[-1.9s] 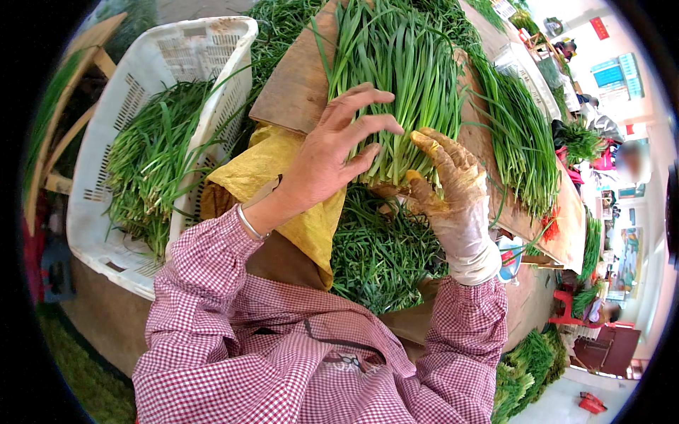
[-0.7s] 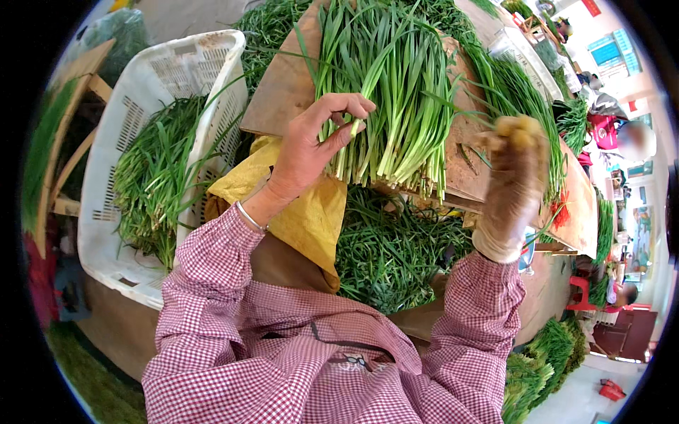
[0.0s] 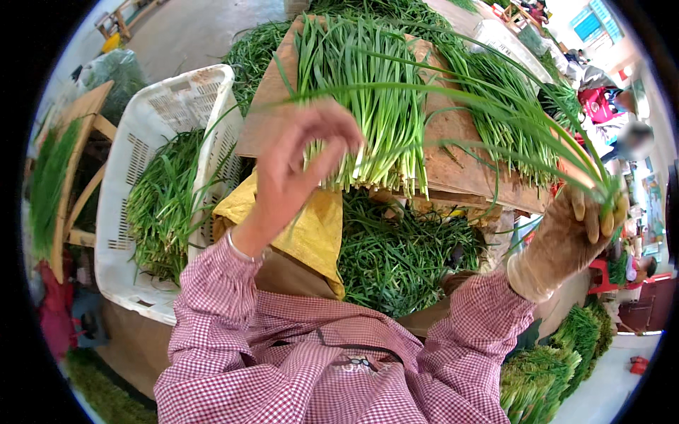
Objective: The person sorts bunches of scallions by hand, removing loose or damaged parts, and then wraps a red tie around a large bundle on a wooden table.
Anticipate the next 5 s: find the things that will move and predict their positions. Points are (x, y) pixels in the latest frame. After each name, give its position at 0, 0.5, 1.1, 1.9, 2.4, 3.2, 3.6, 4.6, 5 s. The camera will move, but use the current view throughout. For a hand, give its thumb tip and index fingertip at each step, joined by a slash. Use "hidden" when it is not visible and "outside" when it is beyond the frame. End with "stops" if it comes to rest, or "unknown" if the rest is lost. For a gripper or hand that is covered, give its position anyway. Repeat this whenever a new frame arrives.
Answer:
single scallion: (509, 111) (289, 195) (304, 200) (264, 176) hidden hidden hidden hidden hidden
left hand: (356, 166)/(360, 125) (326, 185)/(343, 156) (376, 228)/(387, 197) (296, 209)/(313, 180) (317, 100)/(302, 76) (335, 143)/(339, 117) (338, 148)/(342, 131) (338, 147)/(343, 138) (339, 131)/(342, 118)
right hand: (615, 207)/(611, 211) (435, 245)/(430, 233) (392, 241)/(390, 230) (310, 264)/(305, 262) (334, 173)/(320, 200) (373, 130)/(349, 128) (372, 127)/(354, 124) (368, 124)/(351, 114) (366, 126)/(346, 111)

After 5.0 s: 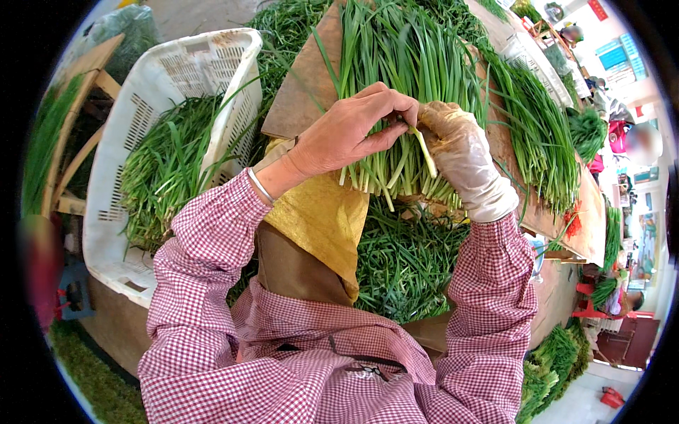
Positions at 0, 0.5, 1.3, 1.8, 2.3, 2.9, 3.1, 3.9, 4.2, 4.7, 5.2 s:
single scallion: (414, 129) (358, 291) (342, 177) (314, 207) (282, 207) hidden hidden hidden hidden hidden hidden
left hand: (399, 130)/(410, 118) (331, 293)/(349, 281) (336, 215)/(358, 203) (351, 261)/(348, 247) (314, 231)/(321, 228) (391, 132)/(364, 142) (366, 128)/(344, 127) (367, 198)/(384, 144) (413, 152)/(437, 98) (327, 86)/(311, 69) (362, 93)/(331, 73)
right hand: (423, 129)/(406, 108) (424, 122)/(403, 104) (384, 228)/(357, 240) (353, 256)/(361, 238) (396, 289)/(389, 284) (376, 276)/(379, 266) (377, 274)/(383, 269) (379, 276)/(381, 272) (482, 222)/(482, 208) (486, 164)/(480, 157) (494, 145)/(487, 133)

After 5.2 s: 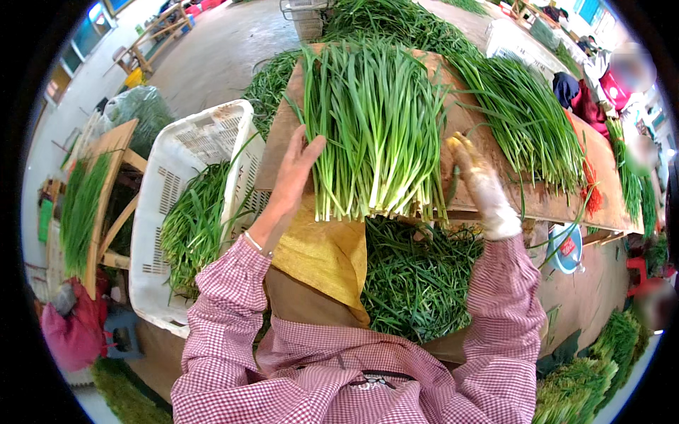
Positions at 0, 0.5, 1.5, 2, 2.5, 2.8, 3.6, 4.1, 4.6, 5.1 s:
large bundle of scallions: (371, 129) (369, 120) (364, 128) (356, 135) stops
left hand: (318, 141)/(301, 128) (367, 141)/(337, 122) (358, 173)/(342, 127) (331, 174)/(319, 134) (346, 167)/(359, 145) (337, 167)/(340, 153) (356, 171)/(358, 135) (381, 150)/(401, 127) (382, 154)/(402, 136) (300, 143)/(284, 120)
right hand: (453, 146)/(455, 136) (372, 153)/(396, 121) (379, 183)/(383, 120) (372, 169)/(383, 119) (381, 157)/(383, 120) (381, 159)/(385, 122) (373, 167)/(382, 121) (383, 216)/(374, 193) (371, 291)/(379, 279) (427, 265)/(428, 254)

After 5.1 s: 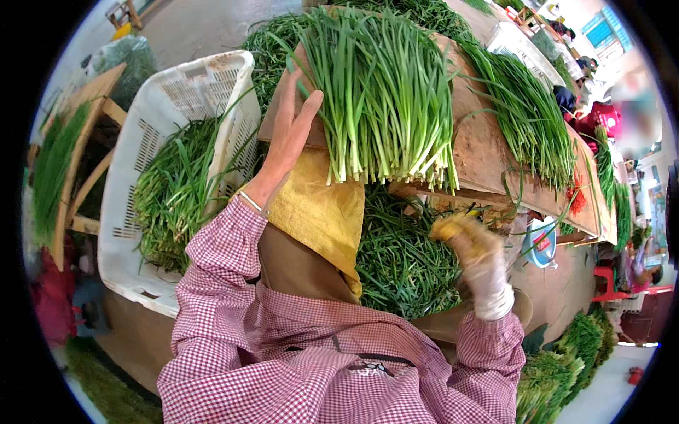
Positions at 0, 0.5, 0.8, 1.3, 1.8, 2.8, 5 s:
left hand: (320, 92)/(300, 68) (355, 87)/(332, 67) (427, 110)/(423, 52) (404, 124)/(405, 67) (399, 119)/(411, 80) (397, 120)/(416, 109) (404, 95)/(429, 77)
right hand: (442, 233)/(441, 222) (446, 141)/(459, 131) (451, 127)/(463, 115) (414, 103)/(430, 96) (419, 95)/(432, 89) (408, 319)/(403, 295) (471, 189)/(469, 170)

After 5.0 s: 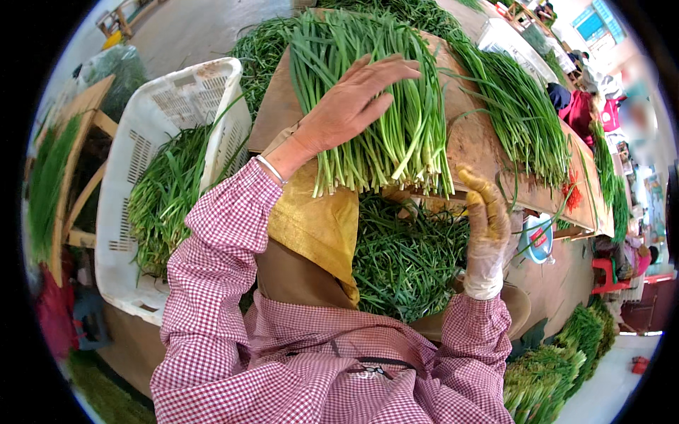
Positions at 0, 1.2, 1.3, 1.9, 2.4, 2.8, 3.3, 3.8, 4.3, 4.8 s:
left hand: (394, 101)/(420, 81) (381, 115)/(401, 102) (377, 111)/(396, 97) (548, 260)/(556, 254) (588, 205)/(591, 199) (566, 179)/(567, 180) (572, 176)/(575, 177) (570, 177)/(572, 174) (570, 186)/(571, 181) (615, 202)/(615, 199)
right hand: (465, 195)/(463, 176) (389, 169)/(391, 141) (381, 175)/(388, 143) (577, 210)/(579, 208) (566, 191)/(564, 195) (563, 187)/(565, 187) (563, 179)/(570, 177) stops

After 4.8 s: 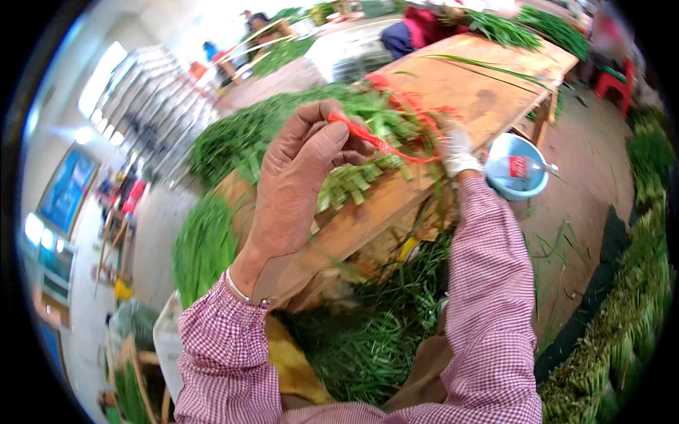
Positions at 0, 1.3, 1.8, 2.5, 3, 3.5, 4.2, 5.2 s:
large bundle of scallions: (207, 246) (207, 246) (207, 246) (207, 246) (207, 246) (207, 246) (207, 246) (207, 312)
red tie: (380, 144) (271, 355) (263, 353) (273, 357) (279, 358) (279, 354) (265, 328) (249, 285)
left hand: (347, 128)/(359, 113) (273, 362)/(274, 353) (261, 357)/(266, 350) (272, 362)/(272, 355) (276, 366)/(279, 359) (275, 361)/(278, 354) (209, 362)/(214, 347) (204, 333)/(207, 316)
right hand: (437, 123)/(439, 110) (277, 363)/(268, 358) (271, 362)/(267, 358) (275, 354)/(276, 351) (280, 353)/(282, 350) (278, 355)/(280, 349) (260, 327)/(267, 329) (249, 292)/(255, 284)

